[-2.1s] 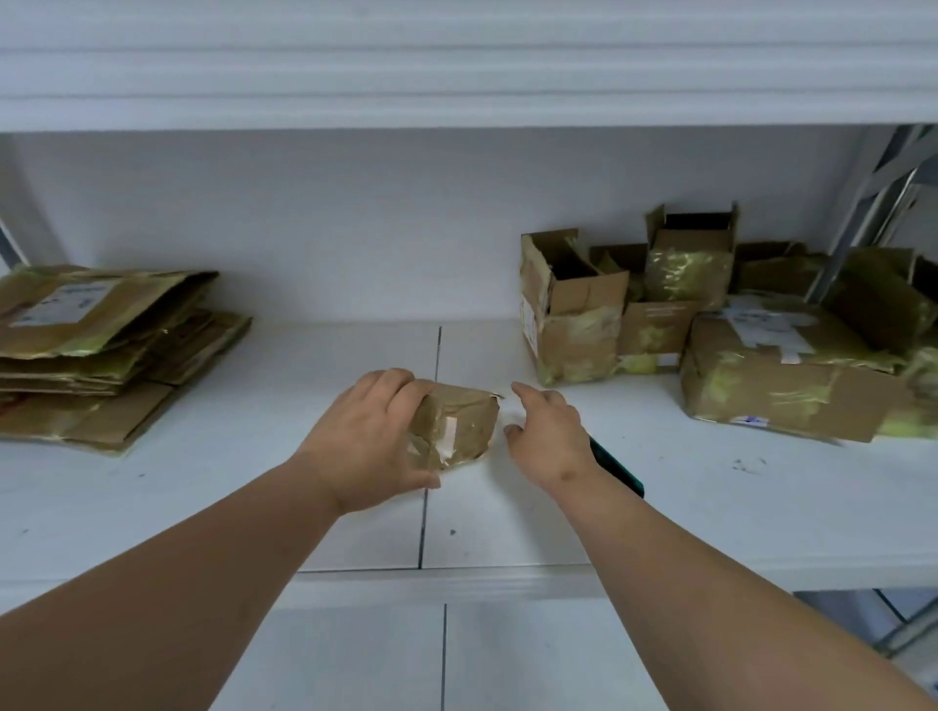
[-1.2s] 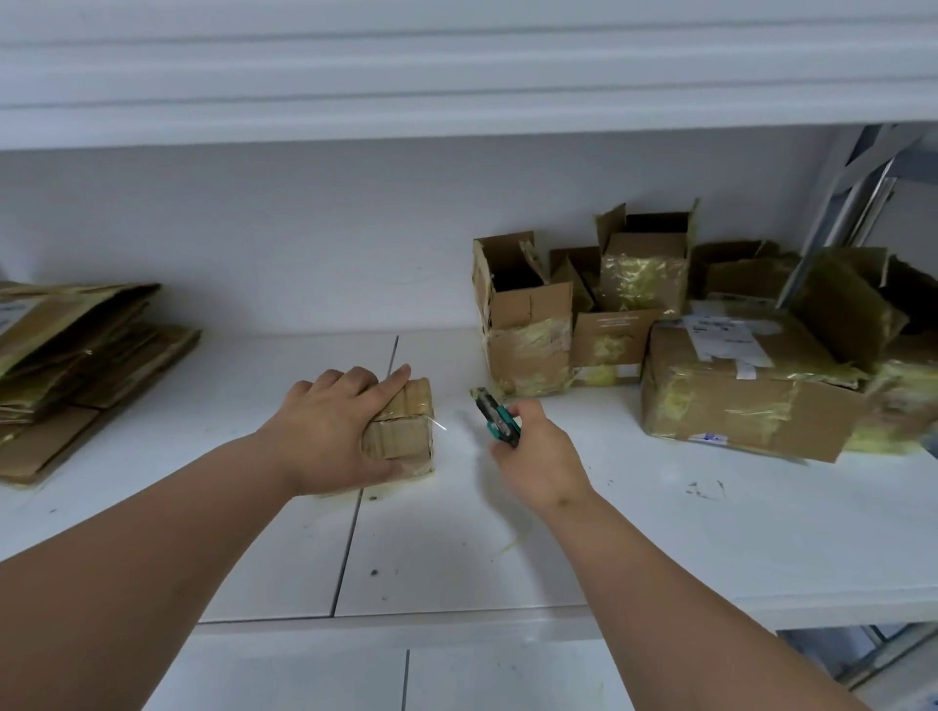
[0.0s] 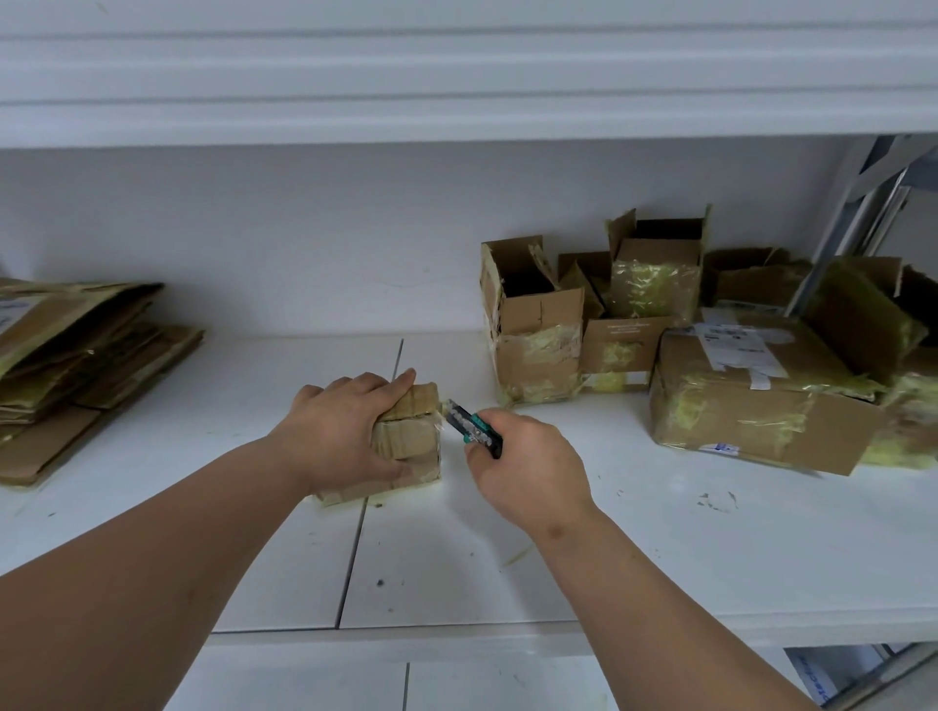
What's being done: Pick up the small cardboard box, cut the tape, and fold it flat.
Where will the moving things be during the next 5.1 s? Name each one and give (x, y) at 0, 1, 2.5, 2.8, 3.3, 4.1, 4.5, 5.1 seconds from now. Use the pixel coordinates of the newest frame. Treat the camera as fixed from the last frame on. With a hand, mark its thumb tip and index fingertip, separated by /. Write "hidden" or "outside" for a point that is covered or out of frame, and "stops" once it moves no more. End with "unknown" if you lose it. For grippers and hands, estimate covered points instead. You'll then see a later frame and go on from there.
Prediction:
small taped cardboard box: (387, 443) (396, 460) (395, 454) (391, 454) (391, 451) (368, 453) (345, 469) (324, 471)
green and black utility knife: (485, 435) (499, 516) (440, 501) (434, 509) (421, 563) (458, 572) (430, 537) (402, 509)
left hand: (418, 465)/(413, 362) (420, 458)/(391, 413) (398, 427)/(397, 404) (394, 425)/(393, 402) (392, 427)/(388, 405) (379, 426)/(371, 419) (355, 432)/(295, 385) (332, 489)/(303, 402)
right hand: (479, 441)/(474, 439) (491, 479)/(492, 464) (436, 461)/(440, 456) (424, 472)/(428, 455) (394, 524)/(393, 494) (422, 530)/(417, 485) (419, 494)/(418, 456) (389, 466)/(391, 425)

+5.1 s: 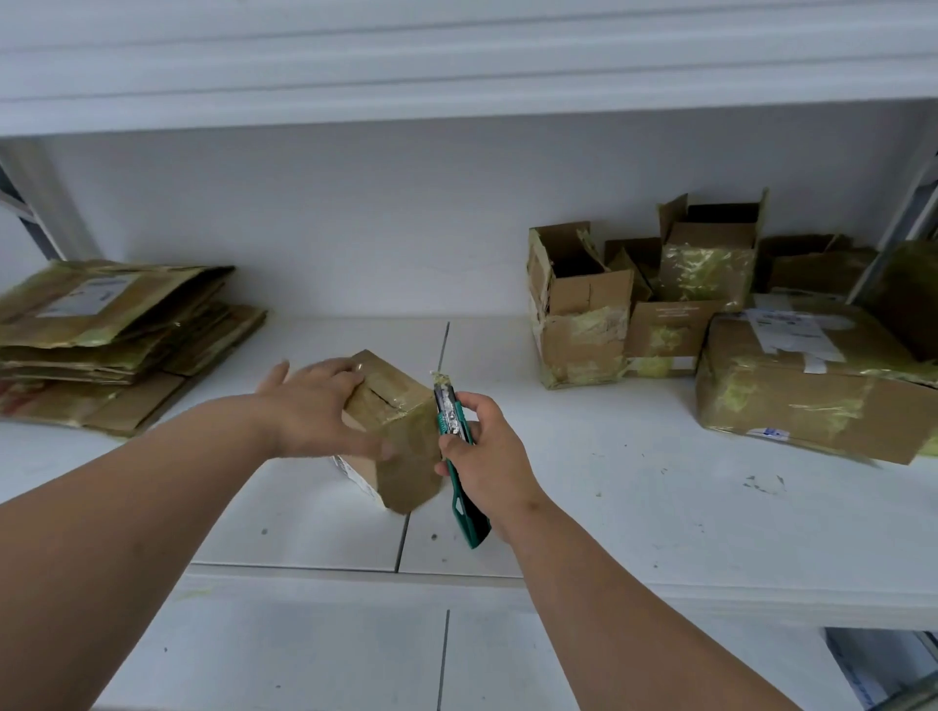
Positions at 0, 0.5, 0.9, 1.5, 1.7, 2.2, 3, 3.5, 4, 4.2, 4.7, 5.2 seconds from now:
small taped cardboard box: (387, 431) (377, 444) (367, 445) (367, 448) (367, 448) (367, 449) (366, 450) (369, 450) (366, 449) stops
green and black utility knife: (460, 465) (467, 477) (479, 472) (479, 471) (479, 471) (479, 476) (485, 474) (478, 472) (508, 496) (533, 481) (506, 460) (552, 481)
left hand: (397, 445)/(366, 370) (382, 465)/(406, 370) (393, 465)/(406, 387) (392, 465)/(405, 389) (395, 462)/(408, 386) (390, 460)/(404, 383) (394, 467)/(407, 387) (392, 467)/(409, 378) (396, 458)/(398, 363) (399, 456)/(403, 370) (347, 434)/(384, 393) (351, 433)/(357, 397)
right hand: (445, 430)/(447, 393) (452, 443)/(450, 404) (454, 439)/(451, 402) (455, 437)/(445, 404) (455, 435)/(443, 403) (458, 454)/(434, 443) (457, 440)/(439, 408) (457, 445)/(431, 434) (470, 470)/(447, 435) (511, 449)/(497, 425) (531, 475)/(514, 425) (409, 392)/(407, 364)

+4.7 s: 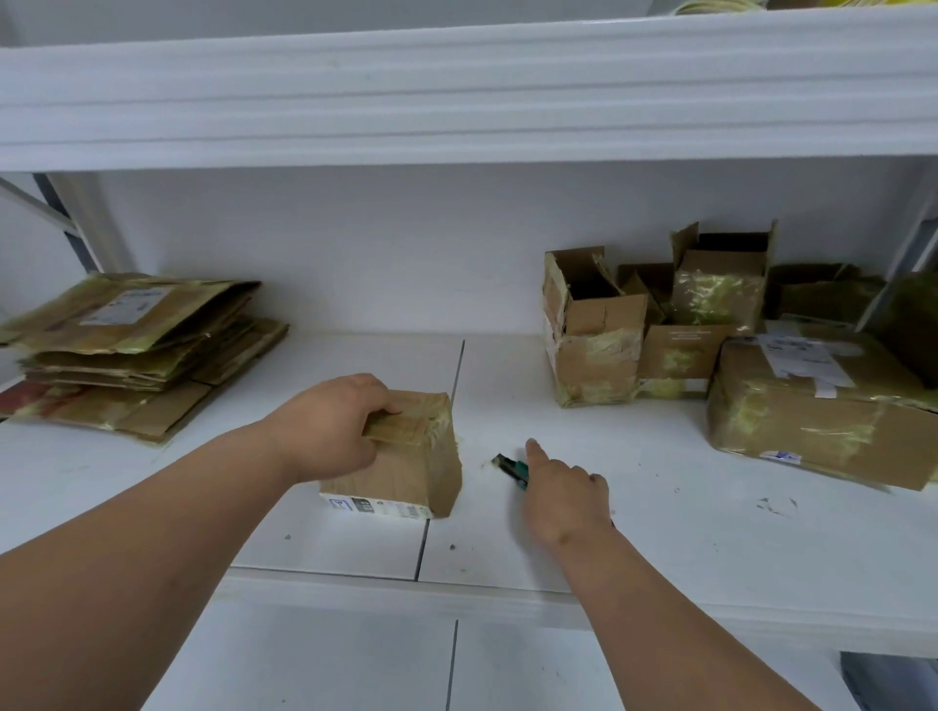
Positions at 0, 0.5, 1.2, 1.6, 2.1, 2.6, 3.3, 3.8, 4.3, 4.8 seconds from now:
small taped cardboard box: (393, 454) (390, 454) (373, 448) (373, 445) (362, 440) (379, 418) (360, 465) (373, 474) stops
green and black utility knife: (522, 475) (577, 498) stops
left hand: (374, 444)/(409, 406) (378, 443)/(384, 408) (339, 416)/(332, 396) (351, 423)/(322, 418) (316, 376)/(308, 415) (326, 347)/(326, 382) (275, 460)/(294, 475) (324, 472)/(324, 475) (365, 492)/(361, 443) (363, 477)/(367, 435)
right hand: (548, 490)/(531, 441) (434, 406)/(432, 378) (389, 418)/(424, 404) (409, 384)/(419, 410) (418, 375)/(447, 370) (410, 408)/(474, 357) (390, 458)/(384, 448) (381, 506)/(381, 499) (390, 501)/(399, 443) (373, 492)/(393, 446)

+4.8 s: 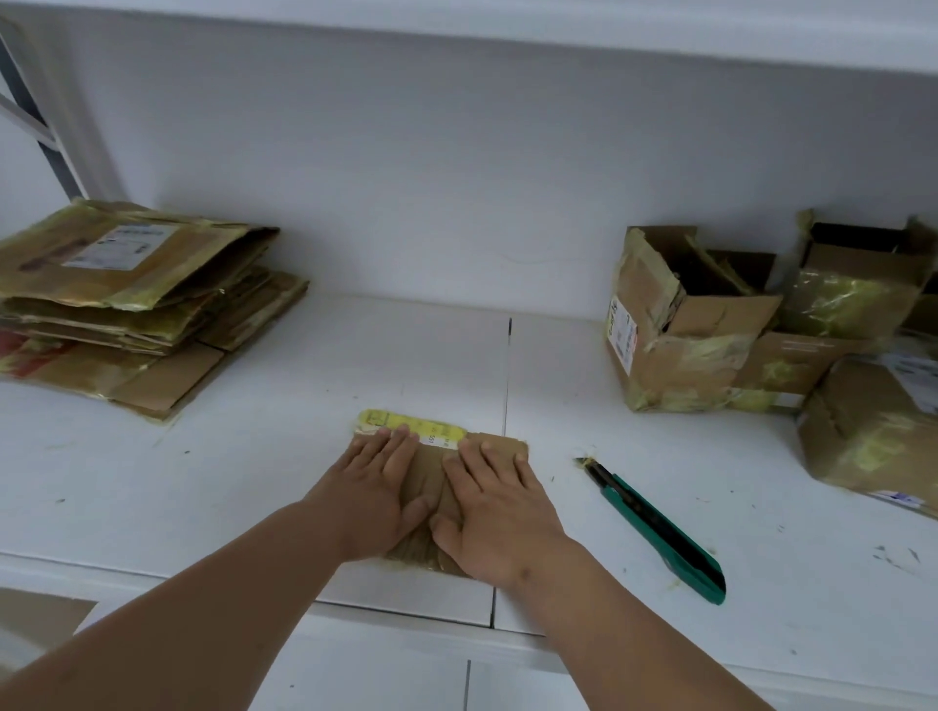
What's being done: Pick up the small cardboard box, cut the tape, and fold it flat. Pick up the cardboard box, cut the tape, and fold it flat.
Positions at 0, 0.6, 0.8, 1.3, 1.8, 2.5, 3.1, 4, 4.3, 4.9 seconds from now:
small taped cardboard box: (432, 487) (435, 486) (436, 488) (436, 502) (410, 496) (345, 419) (161, 277) (147, 282) (148, 283) (151, 230)
left hand: (434, 499)/(416, 429) (439, 489)/(413, 428) (432, 500)/(408, 436) (434, 518)/(412, 449) (379, 486)/(383, 446) (304, 443)/(276, 393) (31, 269)/outside (71, 304)/(65, 305) (73, 303)/(70, 289) (146, 299)/(202, 263)
right hand: (434, 509)/(448, 447) (434, 505)/(458, 440) (429, 507)/(470, 442) (467, 476)/(466, 459) (450, 498)/(486, 478) (404, 420)/(414, 407) (163, 325)/(161, 269) (79, 317)/(141, 280) (81, 317)/(140, 287) (219, 354)/(232, 323)

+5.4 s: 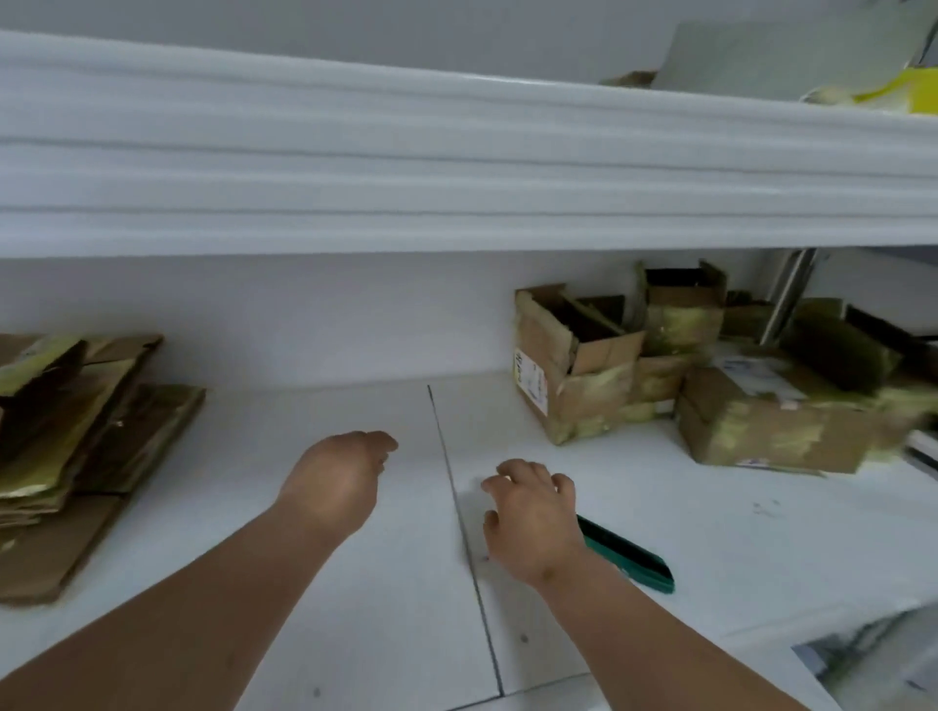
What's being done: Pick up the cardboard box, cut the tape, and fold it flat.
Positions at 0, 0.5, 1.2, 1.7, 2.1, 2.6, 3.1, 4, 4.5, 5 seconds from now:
green and black utility knife: (616, 550) (603, 506) (650, 453) (673, 474) (693, 492) (693, 492) (693, 492) (635, 480) (612, 474) (581, 444)
taped cardboard box with red print: (575, 367) (575, 367) (545, 378) (510, 384) (447, 427) (447, 455) (451, 463) (413, 458) (412, 457) (406, 454)
left hand: (363, 468)/(390, 442) (488, 444)/(510, 404) (588, 352)/(582, 338) (543, 370)/(541, 365) (431, 433)/(399, 419) (491, 442)/(408, 403) (458, 479)/(466, 431) (535, 451)/(516, 415) (540, 436)/(512, 413) (526, 415)/(506, 401)
right hand: (493, 506)/(480, 473) (618, 507)/(600, 489) (665, 465)/(648, 450) (628, 444)/(634, 396) (567, 458)/(568, 398) (534, 503)/(526, 458) (571, 485)/(583, 437) (653, 496)/(637, 484) (615, 486)/(596, 460) (581, 452)/(561, 428)

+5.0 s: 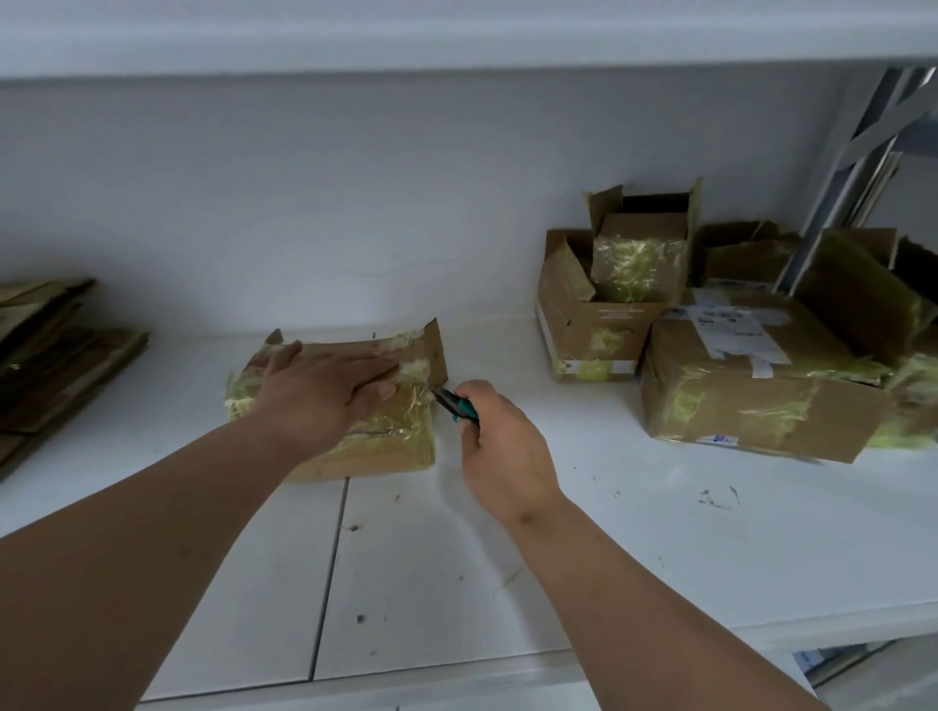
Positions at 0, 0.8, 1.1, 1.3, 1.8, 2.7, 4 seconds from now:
green and black utility knife: (466, 410) (449, 406) (443, 424) (441, 432) (485, 490) (464, 501) (386, 493)
taped cardboard box with red print: (340, 406) (328, 396) (329, 398) (328, 399) (321, 397) (341, 406) (344, 407)
left hand: (391, 375)/(399, 356) (382, 360)/(390, 352) (375, 365)/(387, 355) (375, 370)/(385, 361) (362, 360)/(372, 356) (354, 401)/(340, 358) (346, 405)/(336, 373)
right hand: (473, 420)/(455, 391) (458, 416)/(438, 386) (455, 436)/(431, 412) (452, 447)/(430, 421) (452, 488)/(434, 473) (452, 451)/(451, 439) (404, 446)/(399, 439)

